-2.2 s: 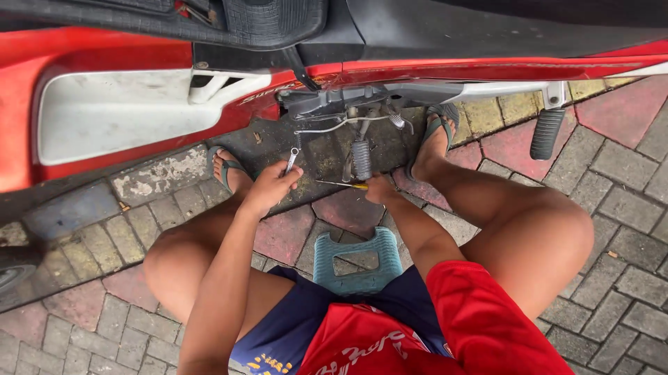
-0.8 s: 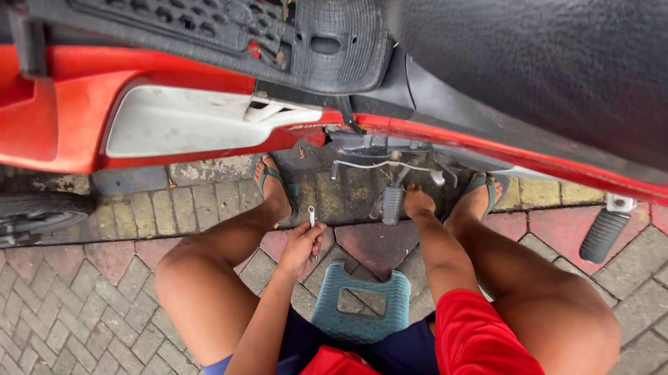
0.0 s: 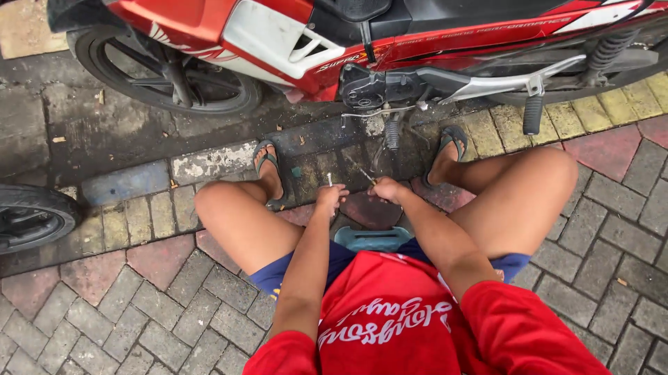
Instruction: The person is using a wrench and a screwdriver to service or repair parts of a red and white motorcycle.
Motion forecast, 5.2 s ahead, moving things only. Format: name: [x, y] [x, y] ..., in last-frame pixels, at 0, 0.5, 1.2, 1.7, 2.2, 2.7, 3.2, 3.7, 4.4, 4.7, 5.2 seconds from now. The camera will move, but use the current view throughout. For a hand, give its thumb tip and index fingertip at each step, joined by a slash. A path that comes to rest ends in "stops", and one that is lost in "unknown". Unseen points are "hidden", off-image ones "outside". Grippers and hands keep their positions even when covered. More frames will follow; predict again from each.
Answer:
small silver combination wrench: [332, 189] [341, 184] [331, 180] [321, 181] [328, 172] [299, 140] [279, 125] [297, 93] [266, 88] [250, 93] [239, 97]
yellow-handled screwdriver: [366, 175] [367, 182] [360, 176] [350, 166] [352, 160] [341, 138] [323, 98] [323, 87] [252, 64] [228, 60] [223, 55]
left hand: [340, 187]/[344, 186] [357, 189]/[357, 185] [349, 179]/[346, 175] [334, 175]/[322, 172] [333, 167]/[327, 160] [296, 131]/[306, 127] [284, 114]/[295, 117] [304, 94]/[314, 95] [273, 87]/[280, 86] [258, 99]/[266, 94] [246, 95]/[255, 94]
right hand: [367, 192]/[368, 194] [354, 195]/[356, 193] [347, 183]/[348, 182] [339, 183]/[341, 183] [339, 171]/[340, 172] [338, 150]/[333, 149] [329, 121]/[326, 99] [332, 111]/[328, 89] [271, 100]/[260, 67] [244, 94]/[235, 62] [236, 89]/[229, 56]

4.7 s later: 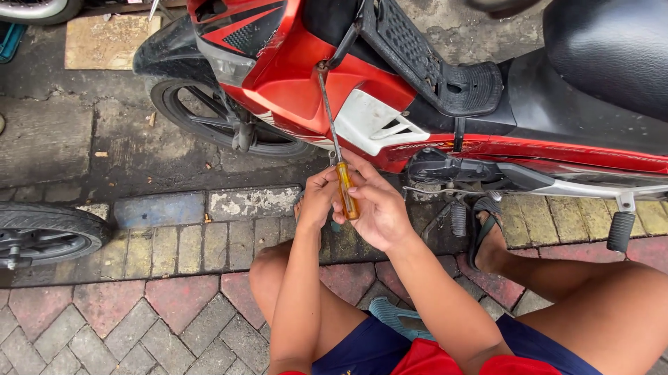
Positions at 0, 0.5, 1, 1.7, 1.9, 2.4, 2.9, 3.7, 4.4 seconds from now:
small silver combination wrench: [332, 167] [322, 171] [309, 166] [284, 165] [276, 164] [260, 217] [269, 196] stops
yellow-handled screwdriver: [338, 152] [335, 147] [324, 142] [296, 141] [298, 143] [298, 143] [295, 145] stops
left hand: [341, 175]/[348, 169] [330, 171]/[338, 169] [318, 170]/[325, 168] [286, 170]/[292, 178] [281, 178]/[287, 190] [290, 208]/[280, 231] [292, 197]/[277, 221] [287, 201]/[274, 232] [287, 200]/[272, 234]
right hand: [353, 194]/[342, 151] [345, 188]/[338, 145] [327, 160]/[308, 150] [302, 139]/[277, 132] [303, 138]/[281, 138] [306, 135]/[283, 141] [306, 132]/[275, 130] [298, 171]/[272, 164] [301, 154]/[273, 154]

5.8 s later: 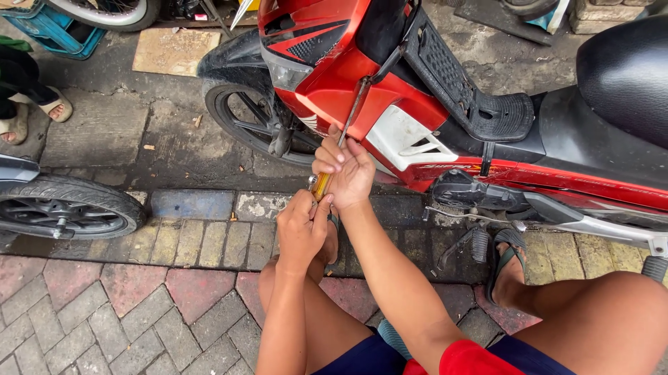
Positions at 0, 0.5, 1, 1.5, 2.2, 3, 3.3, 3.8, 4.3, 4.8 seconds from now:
small silver combination wrench: [312, 186] [301, 186] [312, 181] [322, 183] [306, 181] [294, 194] [307, 183] [302, 193] [303, 187] [305, 187]
left hand: [330, 195]/[310, 222] [320, 191]/[303, 219] [324, 191]/[311, 205] [328, 194]/[316, 207] [322, 189]/[310, 209] [319, 187]/[300, 214] [320, 185]/[310, 204] [325, 184]/[309, 209] [322, 181]/[306, 209] [323, 177]/[306, 207]
right hand: [349, 138]/[332, 125] [337, 157]/[320, 138] [332, 154]/[327, 144] [351, 133]/[342, 146] [327, 130]/[327, 145] [328, 175]/[321, 144] [326, 169]/[321, 146] stops

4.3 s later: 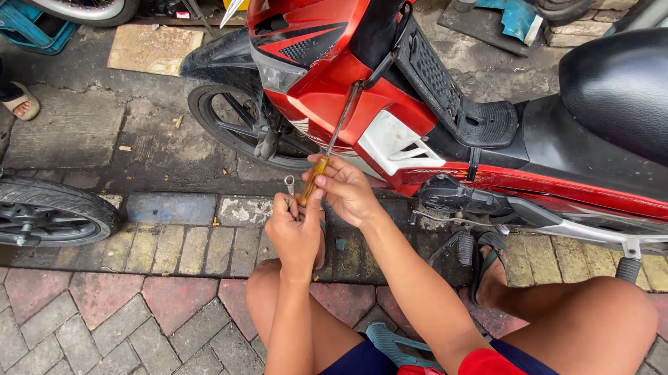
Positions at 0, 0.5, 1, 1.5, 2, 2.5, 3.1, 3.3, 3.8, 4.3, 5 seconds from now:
small silver combination wrench: [293, 196] [295, 197] [301, 196] [302, 195] [304, 196] [307, 197] [302, 197] [307, 200] [303, 201] stops
left hand: [313, 190]/[296, 219] [313, 186]/[297, 217] [318, 190]/[300, 217] [315, 190]/[300, 218] [316, 190]/[305, 218] [327, 189]/[309, 218] [323, 191]/[306, 220] [336, 195]/[314, 222] [332, 191]/[309, 221] [332, 193]/[310, 222] [316, 187]/[307, 218]
right hand: [314, 180]/[309, 159] [318, 177]/[308, 157] [321, 173]/[311, 159] [324, 171]/[312, 159] [325, 169]/[314, 159] [329, 166]/[316, 159] [326, 176]/[315, 161] [325, 175]/[322, 167] [326, 182]/[324, 172] [329, 179]/[321, 167] [328, 181]/[313, 166]

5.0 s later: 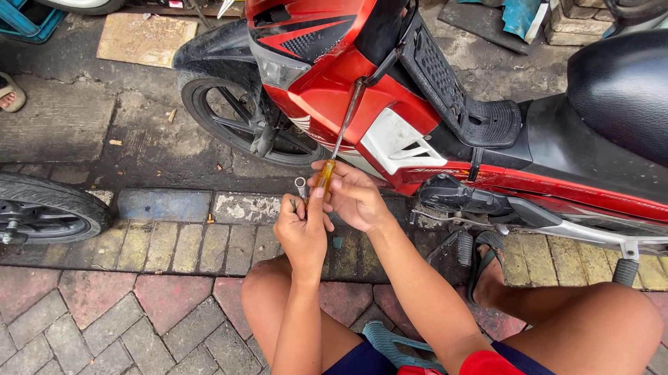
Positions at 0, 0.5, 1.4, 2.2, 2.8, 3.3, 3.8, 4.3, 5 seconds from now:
small silver combination wrench: [304, 198] [308, 202] [304, 210] [314, 226] [311, 221] [329, 238] [359, 239] [384, 240] [384, 239]
yellow-handled screwdriver: [334, 154] [336, 154] [352, 162] [347, 159] [343, 157] [366, 192] [414, 216] [434, 217] [437, 219]
left hand: [318, 187]/[309, 219] [326, 191]/[311, 225] [315, 207]/[303, 228] [325, 227]/[308, 240] [321, 219]/[306, 232] [345, 242]/[324, 257] [364, 244]/[348, 257] [396, 241]/[378, 258] [398, 241]/[378, 259]
right hand: [331, 181]/[314, 165] [333, 169]/[322, 157] [369, 150]/[372, 133] [348, 161]/[337, 165] [343, 157]/[332, 161] [351, 211]/[348, 211] [472, 193]/[451, 188] [511, 182]/[478, 178] [491, 206]/[488, 198]

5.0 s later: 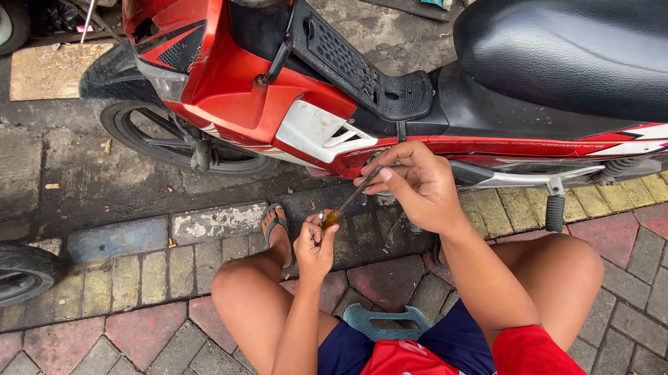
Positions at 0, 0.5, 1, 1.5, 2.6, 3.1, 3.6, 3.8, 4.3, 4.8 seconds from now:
small silver combination wrench: [319, 224] [308, 228] [257, 231] [244, 222] [253, 213] [253, 218] [253, 219] [252, 219] [252, 218] [263, 239]
yellow-handled screwdriver: [354, 195] [330, 188] [281, 164] [266, 159] [251, 153] [249, 154] [254, 154] [248, 153] [254, 154] [256, 156]
left hand: [332, 223]/[317, 244] [321, 228]/[305, 248] [234, 221]/[247, 231] [229, 202]/[244, 196] [244, 198]/[248, 186] [240, 200]/[250, 188] [241, 199]/[251, 188] [239, 199]/[250, 188] [241, 196]/[251, 187] [244, 224]/[252, 212]
right hand: [384, 172]/[380, 166] [337, 183]/[314, 186] [280, 189]/[272, 187] [266, 173]/[258, 178] [250, 180]/[233, 161] [237, 181]/[228, 173] [241, 192]/[234, 184] [242, 187]/[231, 184] [241, 198]/[236, 189] [249, 201]/[240, 188]

